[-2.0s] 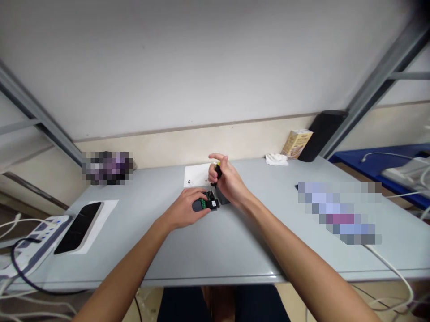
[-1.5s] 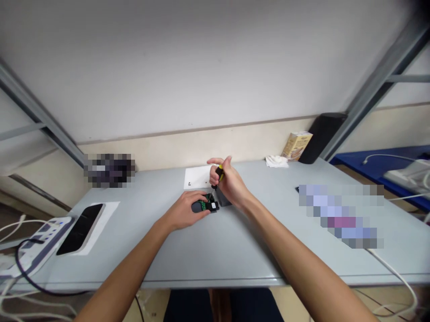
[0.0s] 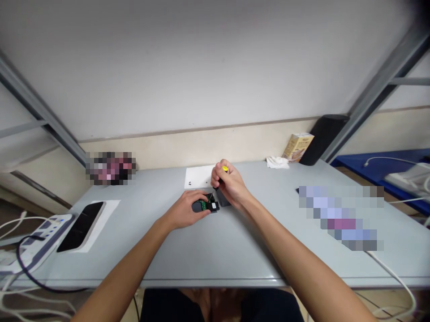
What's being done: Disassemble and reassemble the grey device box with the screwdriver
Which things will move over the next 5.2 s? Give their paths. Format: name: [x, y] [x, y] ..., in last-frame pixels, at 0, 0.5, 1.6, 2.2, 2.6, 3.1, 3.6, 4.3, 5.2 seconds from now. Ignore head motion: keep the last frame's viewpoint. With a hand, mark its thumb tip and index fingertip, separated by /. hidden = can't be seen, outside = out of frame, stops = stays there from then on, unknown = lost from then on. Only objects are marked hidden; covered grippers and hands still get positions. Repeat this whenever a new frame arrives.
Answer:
black and yellow screwdriver: [218, 182] [217, 182] [217, 179] [219, 182] [216, 182] [218, 181] [218, 182] [216, 183] [221, 173]
right hand: [217, 162]/[220, 171] [214, 164]/[218, 170] [225, 156]/[215, 166] [221, 164]/[224, 171] [220, 164]/[219, 169] [220, 163]/[222, 171] [218, 163]/[215, 168] [211, 166]/[218, 173] [232, 155]/[227, 166]

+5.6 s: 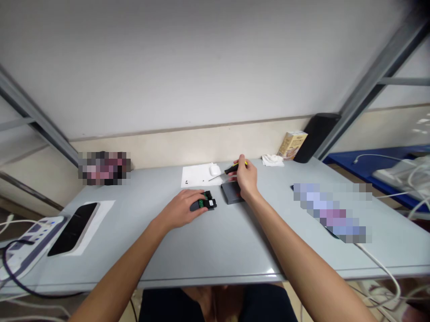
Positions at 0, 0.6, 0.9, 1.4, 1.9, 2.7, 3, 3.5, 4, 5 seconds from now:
black and yellow screwdriver: [229, 170] [223, 169] [215, 174] [213, 175] [210, 171] [206, 176] [200, 178] [196, 176] [200, 179] [195, 179]
tiny circuit board screw: [209, 180] [202, 180] [195, 186] [194, 187] [193, 186] [193, 193] hidden hidden hidden hidden
left hand: [206, 209]/[208, 201] [196, 191]/[197, 191] [194, 190]/[194, 189] [193, 190]/[194, 190] [192, 188]/[194, 189] [187, 185]/[190, 195] [189, 187]/[191, 197] stops
right hand: [240, 152]/[235, 164] [234, 151]/[229, 163] [227, 153]/[222, 165] [225, 154]/[220, 166] [215, 161]/[215, 157] [206, 170]/[206, 162] [199, 175]/[196, 163] [186, 169]/[194, 168] [197, 161]/[201, 169] [194, 163]/[194, 168]

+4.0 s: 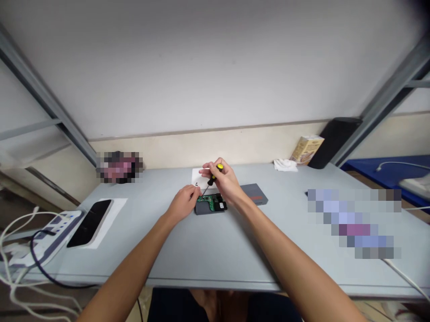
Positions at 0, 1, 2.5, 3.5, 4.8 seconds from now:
black and yellow screwdriver: [212, 180] [207, 180] [208, 179] [205, 179] [247, 186]
left hand: [199, 187]/[202, 197] [200, 188]/[200, 198] [201, 189]/[199, 199] [202, 189]/[200, 199] [203, 217]/[208, 188]
right hand: [210, 162]/[212, 170] [207, 164]/[206, 169] [210, 161]/[209, 166] [206, 164]/[204, 164] [251, 206]/[236, 187]

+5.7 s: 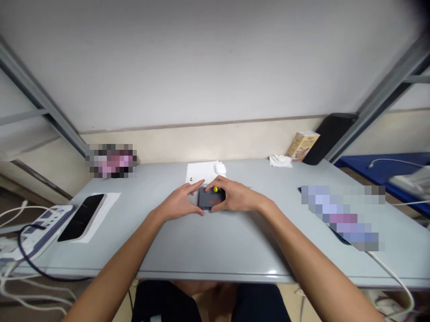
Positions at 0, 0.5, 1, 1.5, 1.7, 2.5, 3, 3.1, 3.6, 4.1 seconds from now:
black and yellow screwdriver: [216, 190] [242, 175] [216, 170] [210, 174] [211, 174] [213, 173] [212, 172] [213, 172] [213, 172] [218, 166]
grey device cover: [212, 198] [211, 190] [208, 187] stops
left hand: [205, 215]/[205, 181] [199, 194]/[201, 196] [188, 178]/[193, 187] [187, 183]/[192, 179] [187, 182]/[191, 180] [190, 181]/[192, 182] [189, 181]/[192, 181] [188, 181]/[191, 181] [189, 181]/[192, 181] [192, 182]/[197, 176]
right hand: [213, 211]/[206, 193] [251, 153]/[239, 157] [224, 164]/[221, 165] [217, 170]/[214, 170] [218, 169]/[215, 169] [227, 161]/[220, 167] [227, 162]/[221, 167] [226, 162]/[220, 168] [226, 162]/[220, 167] [236, 155]/[231, 153]

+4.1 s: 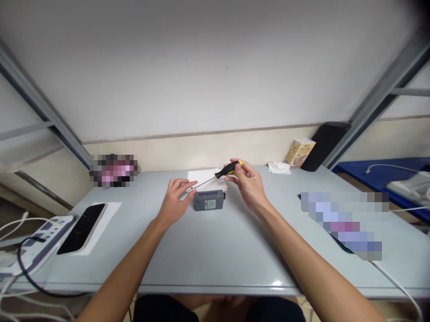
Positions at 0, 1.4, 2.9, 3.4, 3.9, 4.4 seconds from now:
black and yellow screwdriver: [219, 174] [237, 175] [211, 183] [212, 181] [212, 179] [214, 178]
tiny black case screw: [192, 190] [221, 194] hidden hidden hidden hidden
left hand: [193, 190]/[198, 185] [219, 197]/[222, 195] [185, 185]/[190, 184] [190, 186]/[192, 186] [189, 182]/[191, 183] [191, 182]/[194, 182]
right hand: [236, 164]/[231, 162] [249, 160]/[238, 152] [218, 179]/[214, 179] [219, 178]/[216, 178] [222, 176]/[217, 175] [223, 173]/[219, 174]

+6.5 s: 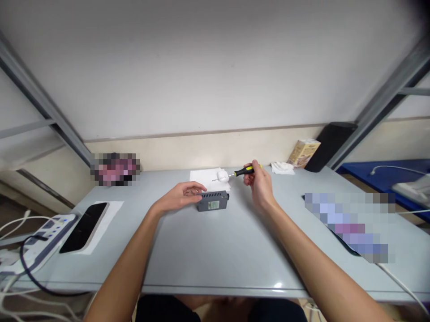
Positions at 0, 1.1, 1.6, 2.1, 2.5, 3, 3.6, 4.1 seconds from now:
black and yellow screwdriver: [238, 173] [214, 183] [214, 182] [215, 181] [225, 177] [229, 175] [230, 174] [237, 171]
grey device cover: [212, 195] [212, 195] [212, 195] [212, 195] [211, 196] [213, 203] [214, 212] [217, 210]
left hand: [202, 197]/[205, 193] [191, 188]/[193, 190] [191, 188]/[192, 188] [193, 186]/[195, 188] [200, 194]/[202, 184] [206, 190]/[202, 189] [208, 197]/[207, 196] [209, 208]/[209, 197]
right hand: [253, 159]/[244, 168] [222, 179]/[218, 180] [222, 180]/[217, 179] [225, 177]/[219, 177] [236, 168]/[229, 173] [241, 166]/[234, 172] [242, 165]/[236, 172] [251, 161]/[244, 167]

